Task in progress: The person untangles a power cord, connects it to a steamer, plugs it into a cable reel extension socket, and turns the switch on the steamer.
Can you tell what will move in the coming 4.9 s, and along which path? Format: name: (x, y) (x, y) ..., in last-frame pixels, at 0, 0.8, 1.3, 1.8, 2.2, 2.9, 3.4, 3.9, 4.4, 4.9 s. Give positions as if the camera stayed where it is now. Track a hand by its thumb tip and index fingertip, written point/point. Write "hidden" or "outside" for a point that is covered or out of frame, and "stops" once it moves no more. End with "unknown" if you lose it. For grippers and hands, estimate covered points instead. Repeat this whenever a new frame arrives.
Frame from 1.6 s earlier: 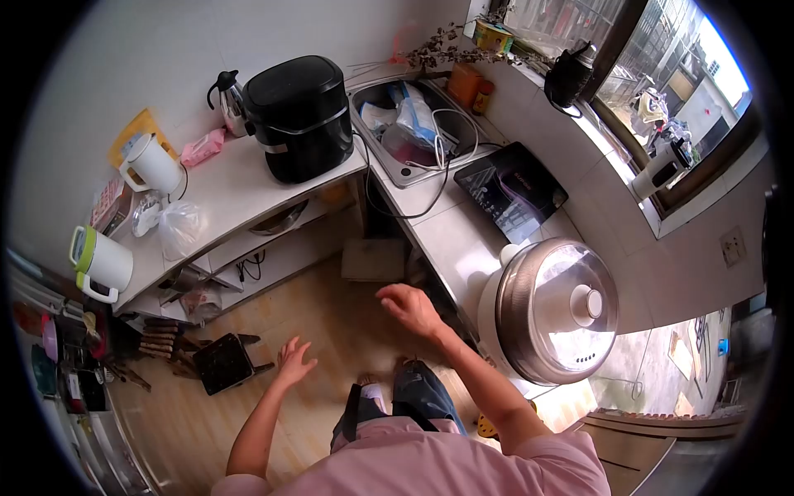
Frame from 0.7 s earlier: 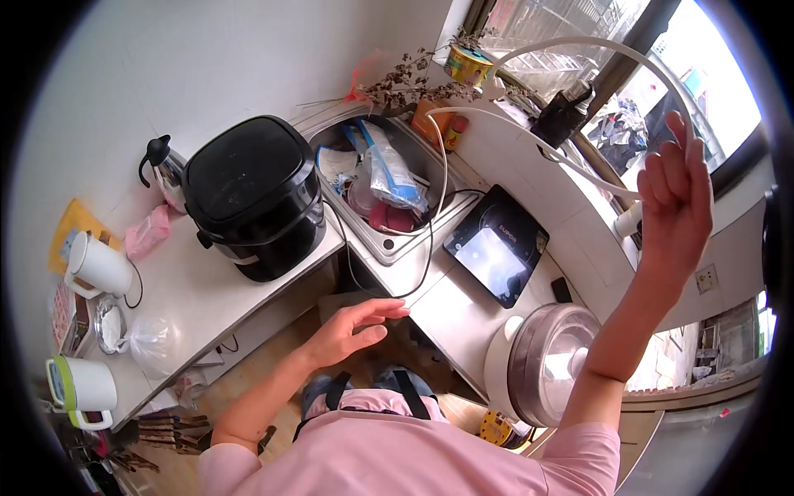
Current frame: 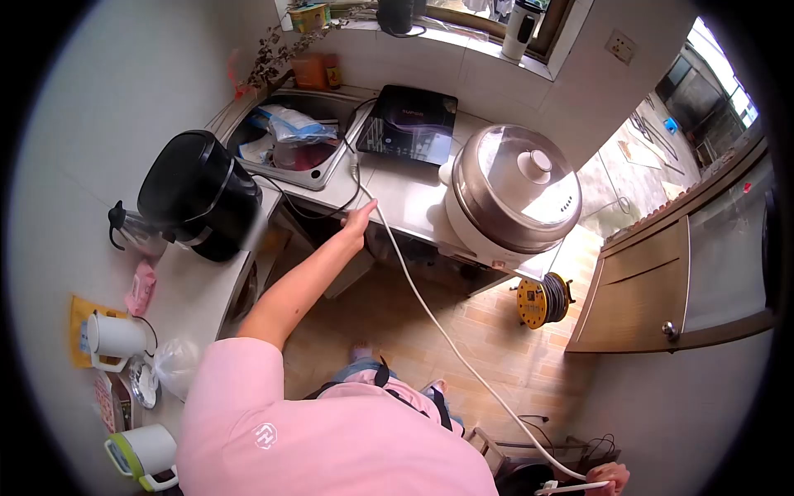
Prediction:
white power cord: (440, 331) (662, 302) (671, 233) (677, 246) (659, 237) (625, 179) (586, 168) (571, 194) (573, 179) (580, 163)
white electric steamer with clear lid: (511, 196) (511, 196) (511, 196) (511, 196) (511, 196) (511, 196) (511, 196) (511, 196) (505, 207) (544, 169)
left hand: (373, 199)/(352, 208) (661, 204)/(654, 198) (675, 258)/(670, 257) (660, 261)/(651, 253) (643, 268)/(640, 272) (583, 231)/(574, 226) (570, 275)/(559, 270) (557, 292)/(546, 291) (540, 275)/(531, 270) (572, 212)/(562, 214)
right hand: (604, 491)/(599, 483) (633, 332)/(630, 335) (683, 260)/(671, 250) (656, 265)/(651, 267) (658, 214)/(651, 212) (596, 168)/(587, 169) (553, 151)/(548, 146) (563, 193)/(557, 190) (546, 158)/(543, 154) (522, 159)/(521, 158)

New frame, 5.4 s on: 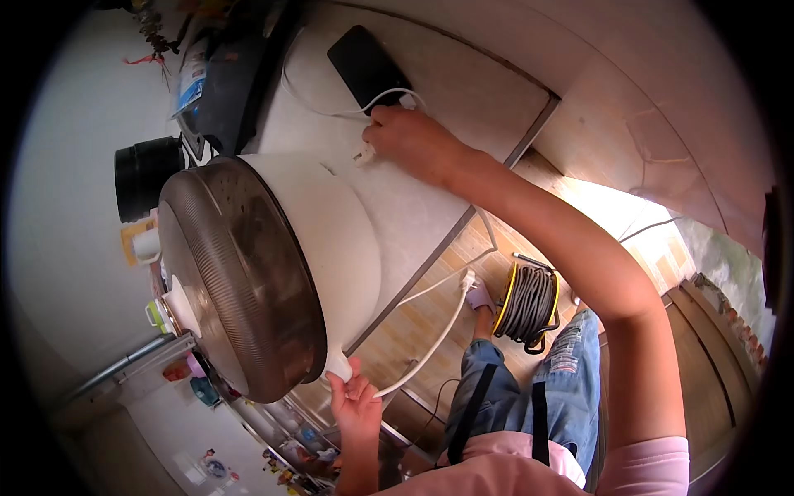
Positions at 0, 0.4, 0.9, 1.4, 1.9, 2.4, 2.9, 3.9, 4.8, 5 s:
white power cord: (422, 294) (426, 290) (420, 289) (430, 282) (429, 295) (400, 314) (420, 306) (378, 346) (275, 361) (277, 334)
left hand: (322, 376)/(337, 360) (317, 381)/(335, 370) (314, 383)/(348, 371) (318, 382)/(349, 371) (318, 377)/(345, 370) (319, 377)/(345, 364) (319, 376)/(343, 361) (319, 417)/(338, 413) (265, 386)/(273, 382) (271, 365)/(273, 356)
right hand: (390, 145)/(386, 144) (359, 163)/(354, 161) (350, 161)/(338, 159) (344, 171)/(334, 169) (438, 175)/(414, 169) (397, 276)/(389, 221) (456, 238)/(430, 196) (571, 291)/(588, 275) (256, 440)/(253, 430) (213, 364)/(213, 360)

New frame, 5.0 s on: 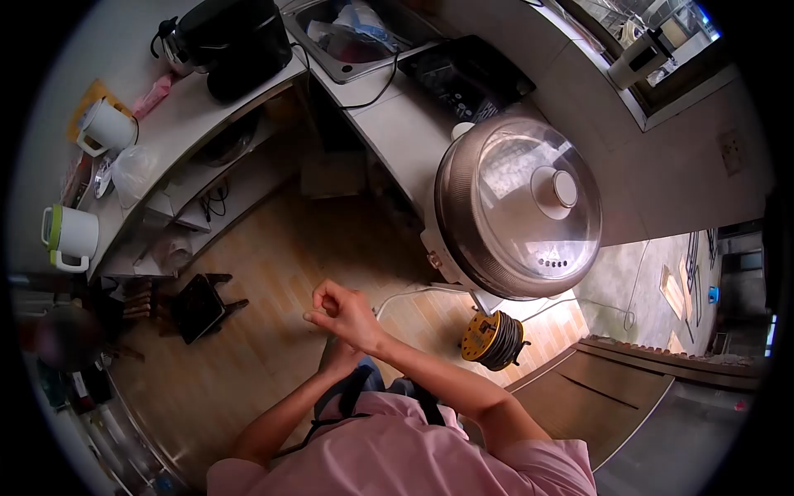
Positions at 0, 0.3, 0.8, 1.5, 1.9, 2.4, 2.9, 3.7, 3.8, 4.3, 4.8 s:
white power cord: (416, 291) (386, 256) (351, 223) (335, 202) (336, 200) (331, 204) (333, 203) (317, 198) (320, 198) (321, 193) (310, 197)
left hand: (366, 341)/(364, 331) (347, 278)/(347, 283) (331, 224)/(330, 226) (301, 198)/(301, 201) (301, 194)/(299, 195) (297, 196)/(297, 198) stops
right hand: (314, 316)/(320, 306) (300, 210)/(305, 177) (382, 154)/(404, 139) (427, 127)/(456, 126) (385, 123)/(417, 115) (476, 132)/(499, 134) (473, 135)/(492, 118) (349, 132)/(366, 115) (358, 118)/(374, 102) (344, 104)/(362, 88) (314, 110)/(342, 97)

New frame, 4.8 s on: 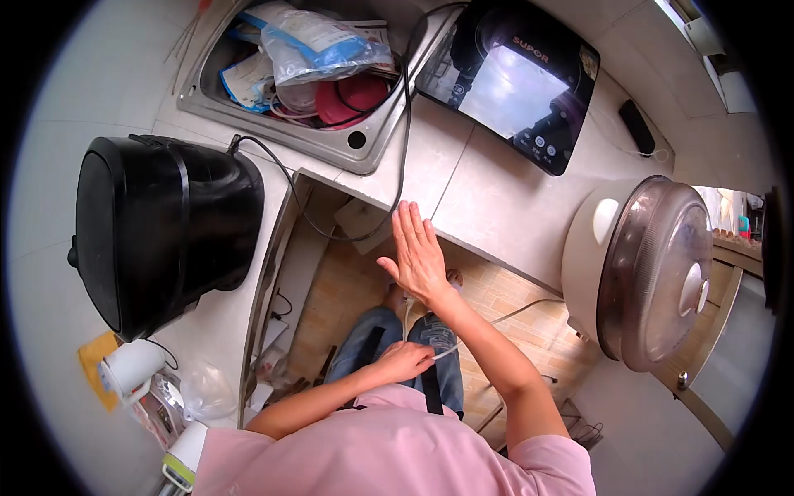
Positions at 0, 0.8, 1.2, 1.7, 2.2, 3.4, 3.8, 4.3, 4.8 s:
white power cord: (449, 352) (516, 359) (569, 405) (655, 337) (660, 243) (586, 252) (586, 259) stops
left hand: (431, 362)/(427, 359) (510, 383)/(511, 386) (576, 434)/(576, 438) (670, 359)/(663, 357) (654, 295)/(648, 296) (609, 295)/(605, 292) stops
right hand: (380, 260)/(400, 213) (510, 385)/(494, 399) (577, 422)/(572, 424) (632, 391)/(631, 394) (644, 322)/(642, 319) (638, 280)/(640, 285) stops

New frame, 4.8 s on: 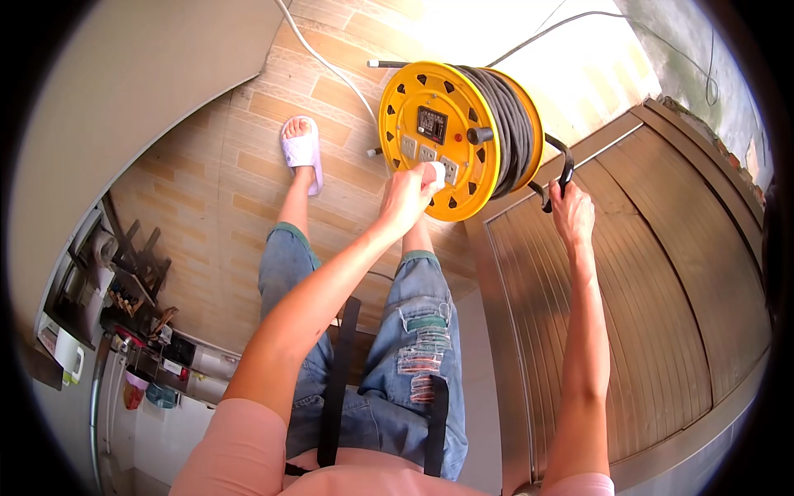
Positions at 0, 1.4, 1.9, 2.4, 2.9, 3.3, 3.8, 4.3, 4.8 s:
white power cord: (335, 71) (366, 43) (344, 64) (346, 56) (336, 46) (323, 37) (319, 42) (329, 51) (363, 38)
left hand: (438, 184)/(427, 176) (396, 156)/(387, 145) (399, 152)/(392, 147) (383, 132)/(376, 117) (384, 120)/(364, 109) (389, 120)/(368, 109) (381, 122)/(372, 121) (400, 160)/(386, 145) (431, 178)/(425, 157)

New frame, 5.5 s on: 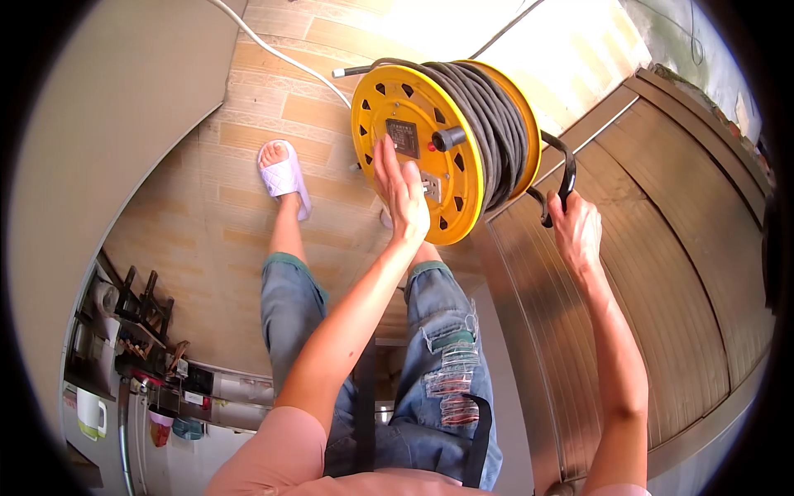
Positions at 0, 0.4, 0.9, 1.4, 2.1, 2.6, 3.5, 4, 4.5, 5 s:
white power cord: (285, 57) (278, 44) (289, 62) (294, 68) (306, 69) (308, 90) (259, 81) (311, 60) (271, 77) (300, 66)
yellow cable reel: (445, 149) (447, 148) (433, 146) (435, 146) (444, 147) (440, 147) (457, 135) (447, 144) stops
left hand: (410, 162)/(387, 136) (419, 161)/(389, 136) (381, 153)/(355, 131) (395, 150)/(371, 127) (351, 155)/(351, 157) (371, 151)/(367, 154) (405, 163)/(385, 149) (400, 157)/(373, 131) (388, 160)/(369, 142) (393, 151)/(359, 135)
right hand: (555, 192)/(563, 210) (552, 189)/(562, 212) (531, 185)/(525, 217) (543, 176)/(538, 214) (559, 172)/(559, 205) (556, 174)/(556, 208) (578, 137)/(586, 172) (568, 152)/(573, 188) stops

